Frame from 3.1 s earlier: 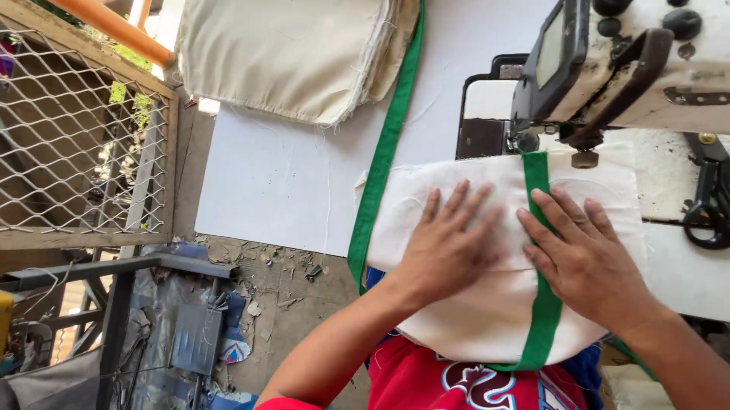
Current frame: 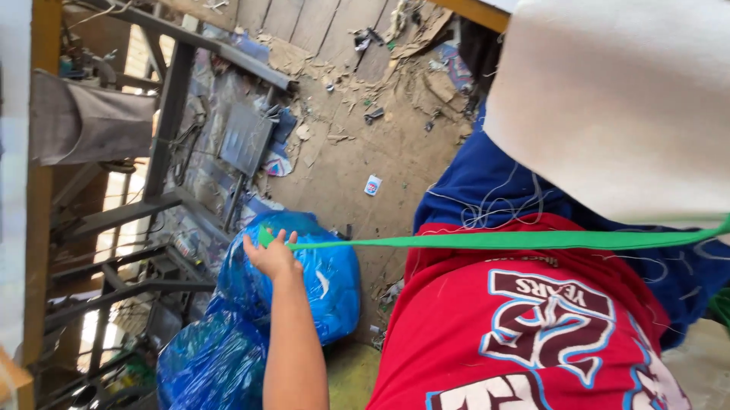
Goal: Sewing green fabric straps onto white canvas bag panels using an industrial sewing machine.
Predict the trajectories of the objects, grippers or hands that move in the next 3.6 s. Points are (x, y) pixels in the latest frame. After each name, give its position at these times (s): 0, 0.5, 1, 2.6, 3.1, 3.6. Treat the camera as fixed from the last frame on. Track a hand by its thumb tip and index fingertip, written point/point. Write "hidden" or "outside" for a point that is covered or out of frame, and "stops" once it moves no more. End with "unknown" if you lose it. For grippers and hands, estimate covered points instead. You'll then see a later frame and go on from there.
green fabric strap: (490, 240) (514, 252) (627, 267) (712, 285) (707, 293) outside
left hand: (281, 237)/(255, 238) (214, 238)/(234, 232) (385, 157)/(413, 136) unknown

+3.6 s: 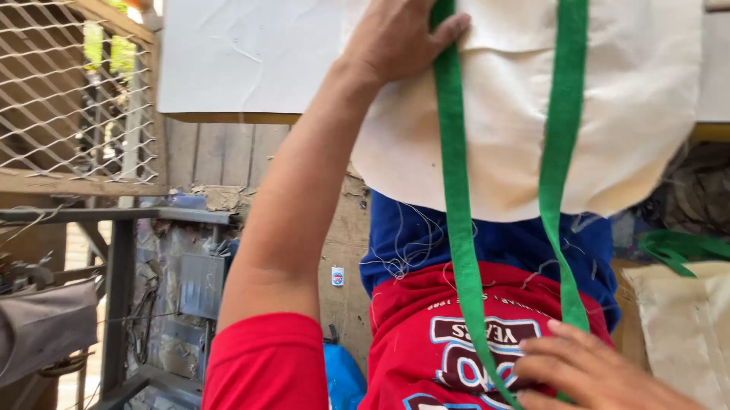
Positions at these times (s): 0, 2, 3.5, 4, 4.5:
white canvas bag panel: hidden (421, 21) (323, 36) (297, 43) (287, 61)
green fabric strap: (553, 188) (444, 69) (409, 79) (389, 82) (266, 74)
right hand: (532, 404)/(517, 370) (597, 99)/(601, 53) (475, 114)/(487, 24) unknown

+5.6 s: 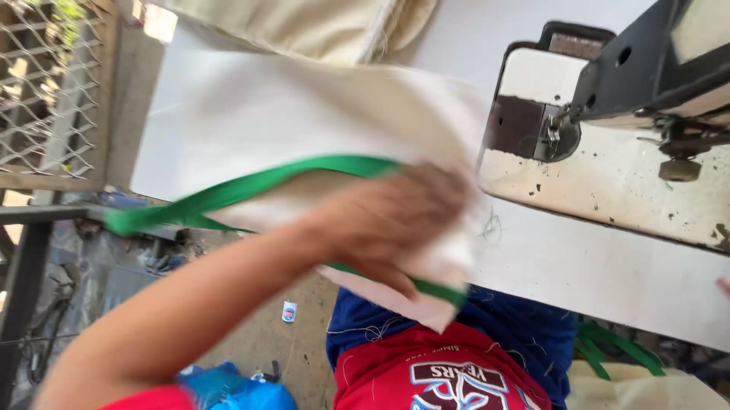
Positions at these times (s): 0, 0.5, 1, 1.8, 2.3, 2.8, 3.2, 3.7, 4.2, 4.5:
white canvas bag panel: (348, 171) (465, 191) (481, 195) (512, 183) (524, 193) (507, 188) (504, 199) (506, 204) (504, 203) (506, 190)
green fabric strap: (297, 173) (432, 141) (453, 176) (565, 159) (567, 172) (555, 170) (548, 172) (546, 183) (549, 184) (551, 173)
left hand: (415, 304)/(466, 211) (520, 347)/(607, 295) (493, 220)/(479, 134) outside (553, 139)/(556, 125) (545, 178)/(566, 143) (543, 111)/(542, 66) (545, 125)/(550, 74) (551, 131)/(563, 84) (554, 116)/(565, 76)

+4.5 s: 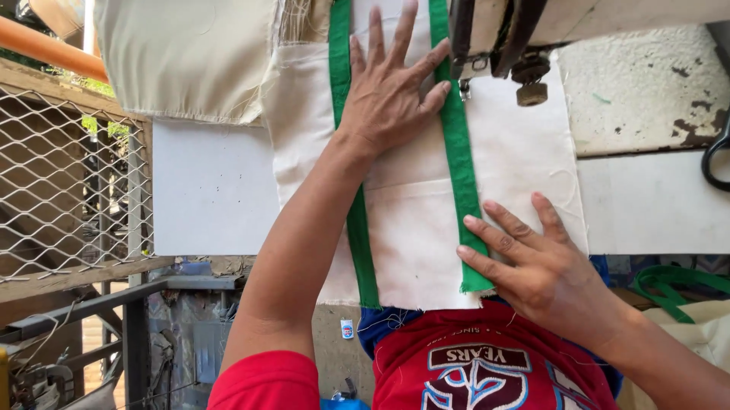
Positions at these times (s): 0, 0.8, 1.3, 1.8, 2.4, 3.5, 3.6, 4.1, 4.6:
white canvas bag panel: (422, 171) (425, 185) (420, 179) (423, 186) (424, 191) (429, 198) stops
green fabric strap: (456, 142) (461, 168) (454, 165) (459, 163) (460, 169) (466, 186) stops
left hand: (447, 90)/(448, 51) (468, 145)/(451, 55) (462, 144)/(447, 64) (469, 139)/(449, 62) (469, 144)/(449, 73) (472, 150)/(455, 85) (472, 151)/(456, 85) (470, 149)/(456, 83) (464, 151)/(457, 80)
right hand: (487, 274)/(461, 256) (485, 294)/(462, 278) (473, 294)/(452, 279) (479, 308)/(463, 291) (480, 311)/(462, 297) (493, 313)/(472, 302) (502, 320)/(483, 313) (476, 319)/(470, 295) (475, 321)/(470, 302)

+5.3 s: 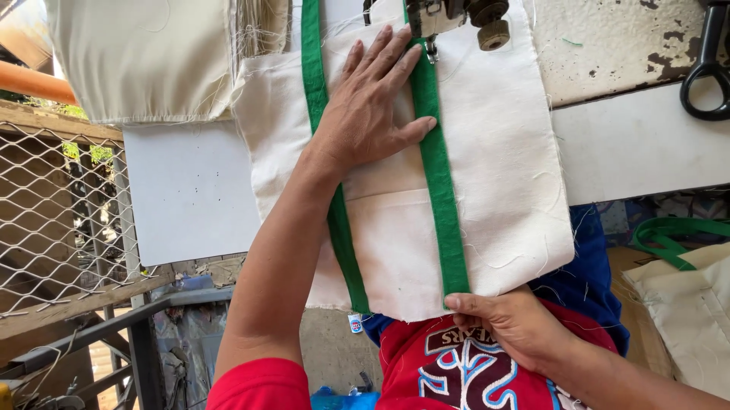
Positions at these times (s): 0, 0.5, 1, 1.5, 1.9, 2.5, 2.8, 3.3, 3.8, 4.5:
white canvas bag panel: (399, 173) (406, 175) (411, 177) (411, 177) (415, 180) (403, 184) (402, 181) (412, 180) (396, 182) (391, 183)
green fabric strap: (436, 157) (437, 156) (435, 159) (438, 160) (443, 165) (427, 168) stops
left hand: (431, 121)/(417, 44) (431, 117)/(414, 44) (431, 121)/(414, 45) (432, 125)/(420, 63) (438, 124)/(425, 62) (429, 148)/(403, 83) (426, 151)/(403, 92) (428, 147)/(404, 94) (431, 147)/(411, 84) (437, 150)/(411, 82)
right hand: (450, 300)/(453, 295) (459, 297)/(448, 290) (453, 298)/(457, 271) (456, 301)/(458, 273) (531, 385)/(508, 364) (425, 73)/(444, 54) (441, 73)/(432, 69) (507, 39)/(487, 20) (450, 105)/(434, 73) (445, 108)/(436, 73)

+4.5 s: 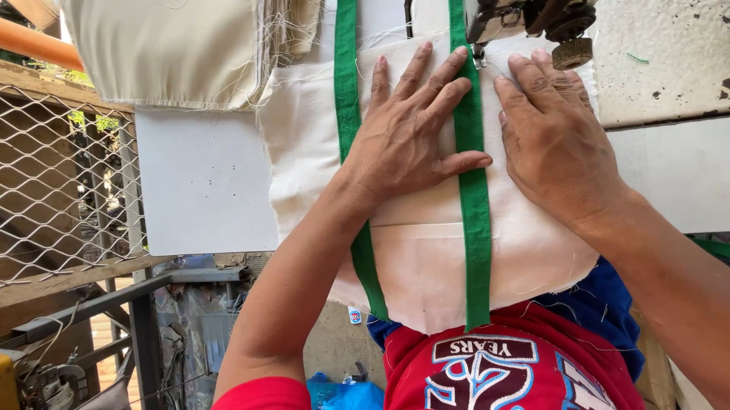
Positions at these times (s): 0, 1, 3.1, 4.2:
white canvas bag panel: (433, 191) (435, 189) (429, 193) (430, 206)
green fabric strap: (472, 182) (478, 171) (471, 193) (475, 206)
left hand: (489, 161)/(468, 83) (461, 129)/(469, 86) (467, 225)/(459, 199) (457, 328)/(459, 303)
right hand: (503, 115)/(498, 76) (504, 110)/(499, 70) (629, 280)/(660, 270) (494, 363)/(481, 352)

